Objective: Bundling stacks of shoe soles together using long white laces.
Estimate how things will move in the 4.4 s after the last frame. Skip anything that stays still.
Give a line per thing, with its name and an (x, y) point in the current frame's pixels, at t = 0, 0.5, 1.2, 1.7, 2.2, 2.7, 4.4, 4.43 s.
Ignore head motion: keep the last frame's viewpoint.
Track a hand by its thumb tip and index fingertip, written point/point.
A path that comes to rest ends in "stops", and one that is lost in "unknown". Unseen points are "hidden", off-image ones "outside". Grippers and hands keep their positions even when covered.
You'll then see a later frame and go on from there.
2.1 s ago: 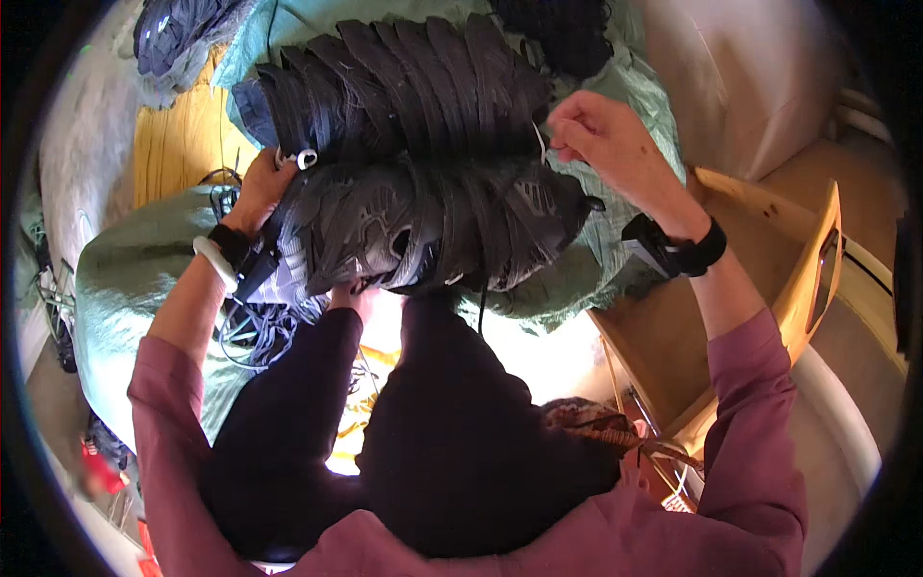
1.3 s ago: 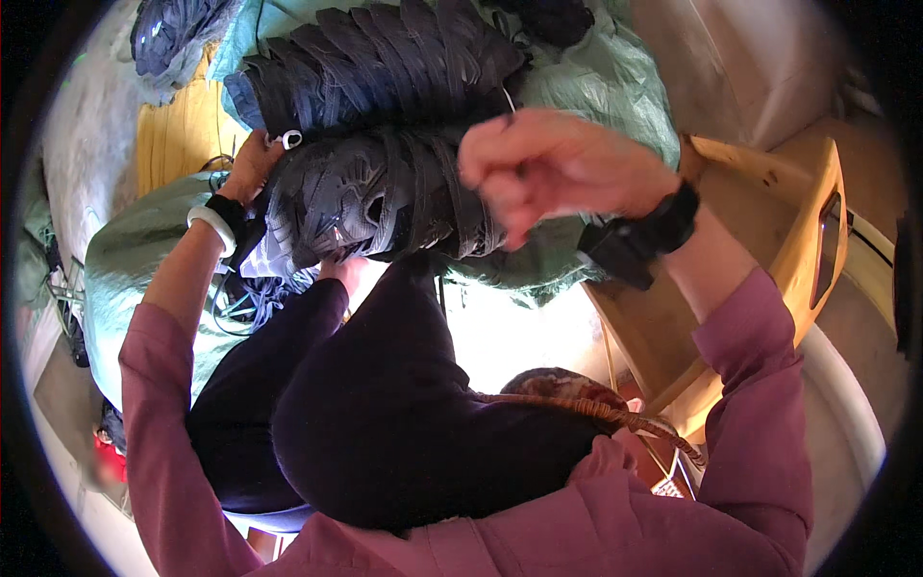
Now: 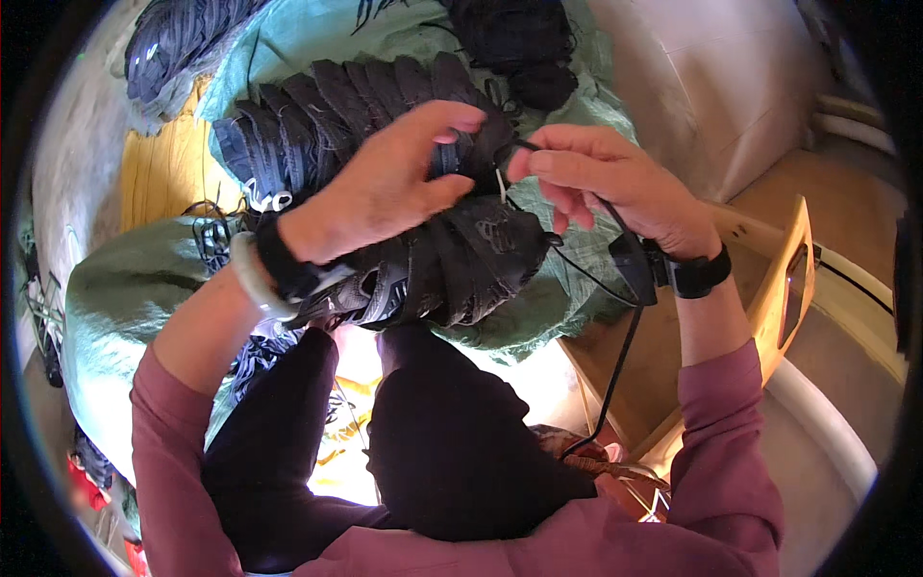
white lace: (271, 199) (271, 199) (271, 199) (271, 199) (271, 192) (243, 196) (293, 178) (292, 175)
stack of black shoe uppers: (418, 267) (418, 267) (418, 267) (300, 263) (319, 262) (359, 258) stops
left hand: (464, 181)/(474, 123) (421, 132)/(437, 149) (412, 311)/(443, 275) (361, 287)/(387, 255) (259, 189)/(268, 199) (209, 173)/(227, 172) (295, 228)/(289, 224) (290, 226)/(284, 222)
right hand: (539, 161)/(524, 183) (605, 90)/(586, 111) (540, 144)/(533, 151) (398, 221)/(381, 203) (327, 217)/(316, 210) (279, 194)/(280, 189) (321, 121)/(331, 116) (319, 123)/(328, 117)

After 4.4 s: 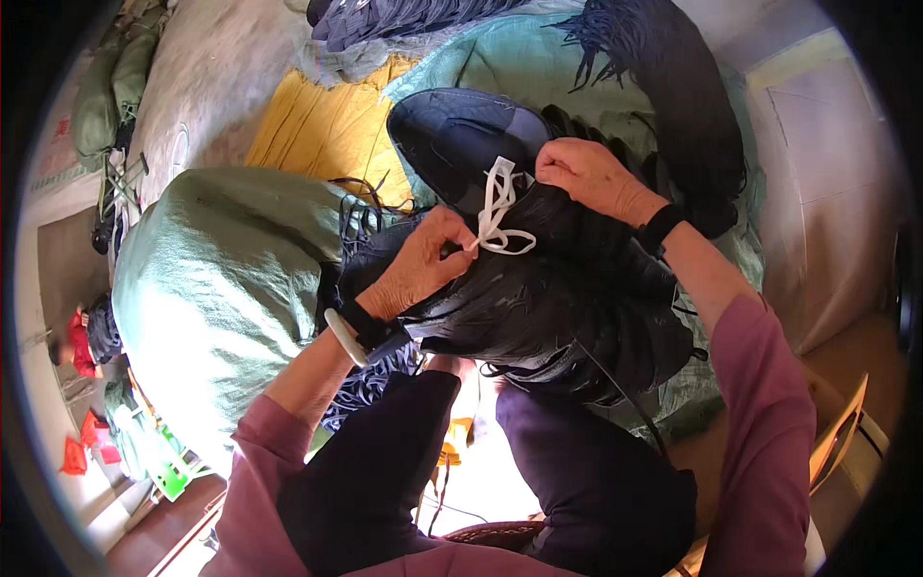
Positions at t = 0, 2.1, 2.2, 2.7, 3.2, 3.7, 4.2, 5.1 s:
white lace: (498, 213) (567, 136) (561, 124) (475, 194) (468, 162) (358, 273) (435, 124) (579, 146)
stack of black shoe uppers: (541, 195) (586, 177) (586, 177) (586, 177) (551, 182) (562, 184) (569, 207) (586, 199)
left hand: (472, 258)/(468, 252) (473, 240)/(477, 232) (472, 242)/(479, 231) (452, 241)/(467, 232) (414, 241)/(421, 239) (300, 266)/(305, 267) (478, 184)/(471, 155) (579, 288)/(598, 280)
right hand: (541, 177)/(547, 174) (767, 97)/(713, 65) (723, 66)/(661, 32) (504, 205)/(502, 205) (494, 152)/(498, 170) (516, 107)/(502, 121) (438, 93)/(421, 94) (798, 192)/(787, 181)

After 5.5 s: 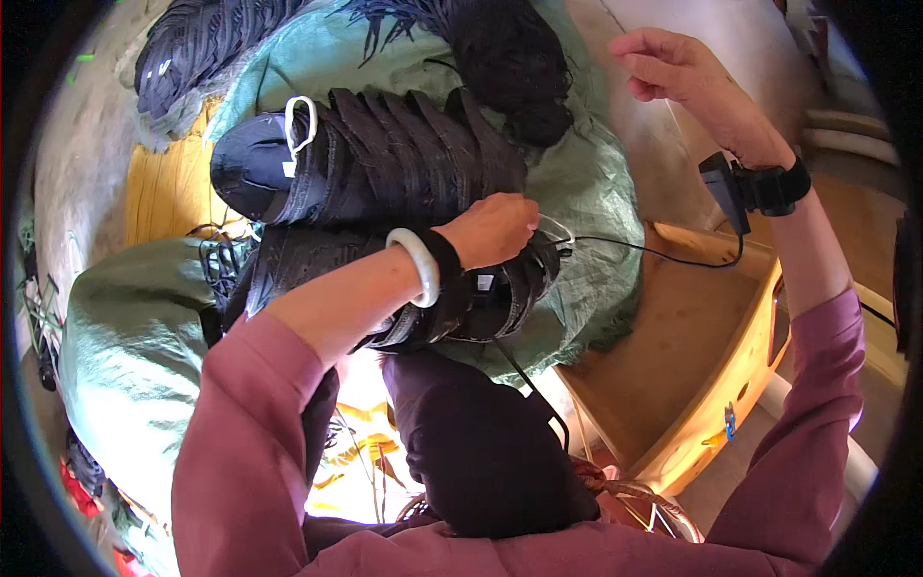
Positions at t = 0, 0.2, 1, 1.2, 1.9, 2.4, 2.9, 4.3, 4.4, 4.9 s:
white lace: (300, 123) (300, 123) (555, 236) (557, 245) (563, 173) (544, 215) (551, 144) (613, 286) (593, 284) (559, 288)
left hand: (529, 232)/(529, 226) (547, 256)/(543, 246) (551, 270)/(554, 264) (549, 274)/(552, 269) (526, 223)/(531, 222) (534, 154)/(553, 157) outside (684, 490)/(698, 465) (637, 481)/(639, 464) (533, 157)/(542, 155)
right hand: (632, 61)/(613, 57) (639, 63)/(617, 58) (546, 221)/(552, 220) (534, 225)/(541, 226) (598, 176)/(587, 186) (578, 276)/(584, 289) (582, 227)/(573, 229) (686, 77)/(671, 82) (698, 36)/(677, 39) unknown

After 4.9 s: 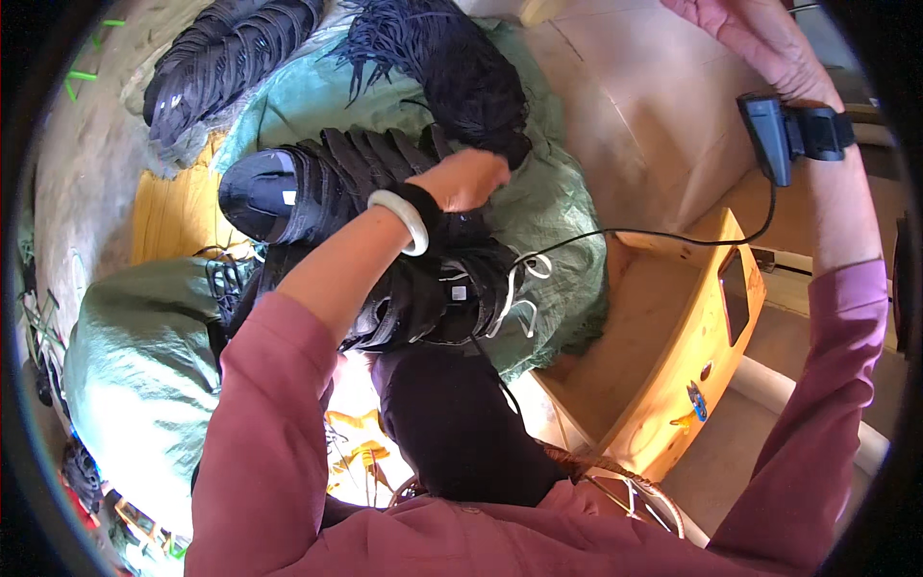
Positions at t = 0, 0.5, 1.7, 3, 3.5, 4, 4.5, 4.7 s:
white lace: (519, 291) (523, 284) (516, 202) (484, 202) (510, 203) (557, 184) (550, 192) (534, 199)
left hand: (490, 181)/(499, 179) (515, 250)/(535, 246) (517, 149)/(520, 153) (245, 251)/(245, 256) (266, 256)/(261, 260) (184, 245)/(186, 246) (136, 240)/(137, 245) (195, 223)/(206, 220)

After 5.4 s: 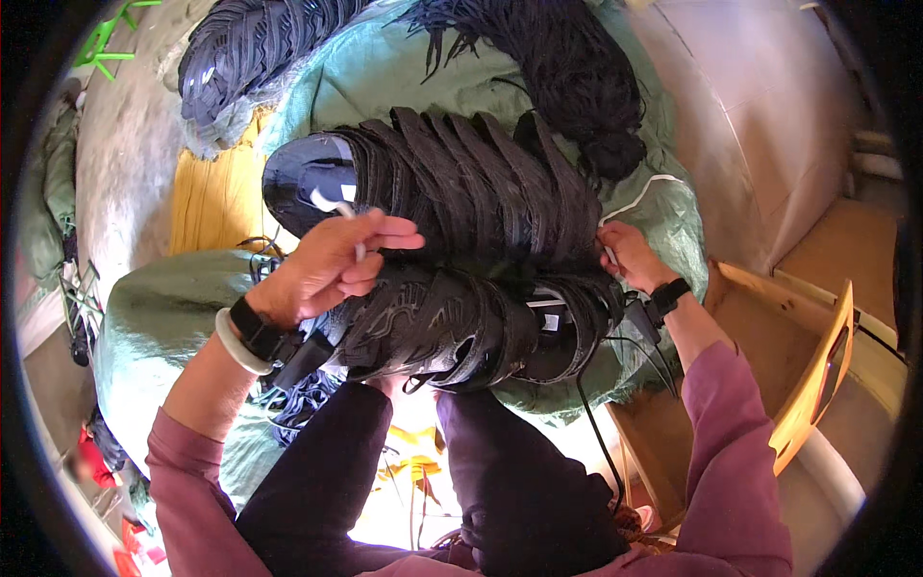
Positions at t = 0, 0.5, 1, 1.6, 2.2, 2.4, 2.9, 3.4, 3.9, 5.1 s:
white lace: (635, 199) (469, 181) (489, 191) (419, 208) (414, 210) (414, 208) (412, 213) (417, 209) (409, 205) (400, 206)
left hand: (376, 210)/(409, 227) (453, 220)/(460, 208) (466, 234)/(467, 229) (425, 241)/(437, 231) (390, 246)/(392, 240) (395, 248)/(397, 242) (411, 255)/(417, 249) (439, 246)/(447, 239) (459, 242)/(471, 234) (476, 225)/(492, 209)
right hand: (599, 231)/(593, 235) (585, 237)/(578, 240) (567, 222)/(557, 206) (554, 238)/(546, 227) (548, 243)/(539, 223) (550, 243)/(541, 218) (548, 237)/(537, 212) (545, 238)/(531, 215) (525, 223)/(509, 203) (555, 254)/(539, 237)

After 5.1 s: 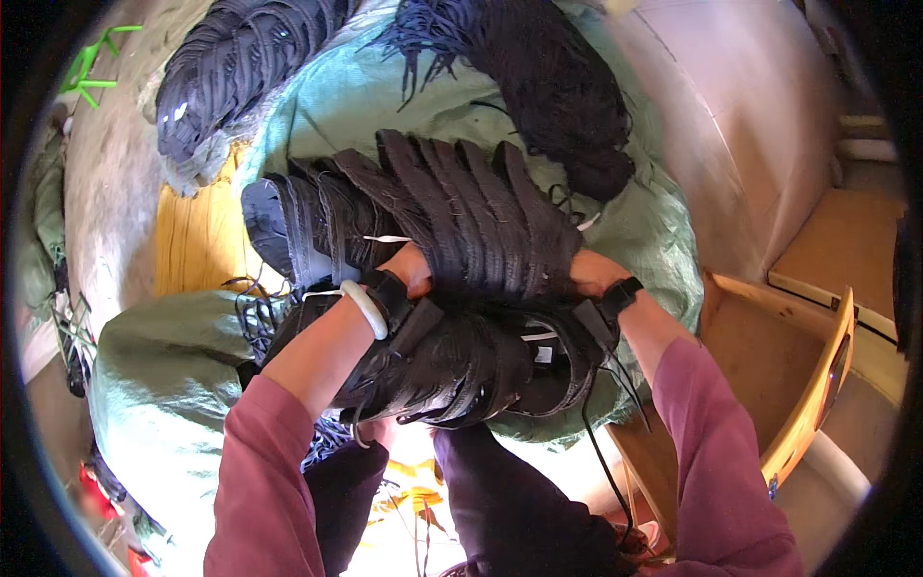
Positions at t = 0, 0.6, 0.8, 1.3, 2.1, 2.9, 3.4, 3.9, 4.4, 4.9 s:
white lace: (385, 239) (327, 266) (325, 250) (311, 243) (411, 204) (392, 208) (419, 199) (429, 194) (308, 223) (256, 254)
stack of black shoe uppers: (425, 216) (399, 215) (399, 215) (399, 215) (400, 204) (395, 212) (396, 210) (378, 211) (369, 200) (359, 202)
left hand: (465, 257)/(480, 238) (361, 261)/(363, 250) (312, 258)/(311, 243) (268, 244)/(270, 232) (342, 234)/(348, 228) (345, 249)/(356, 243) (350, 240)/(363, 227) (360, 239)/(368, 210) (362, 231)/(369, 223) (197, 261)/(207, 257)
right hand: (548, 279)/(530, 262) (557, 219)/(552, 209) (383, 283)/(363, 263) (331, 270)/(326, 279) (447, 226)/(444, 226) (419, 245)/(400, 239) (419, 246)/(408, 241) (427, 238)/(420, 229) (335, 226)/(335, 223) (355, 223)/(359, 224)

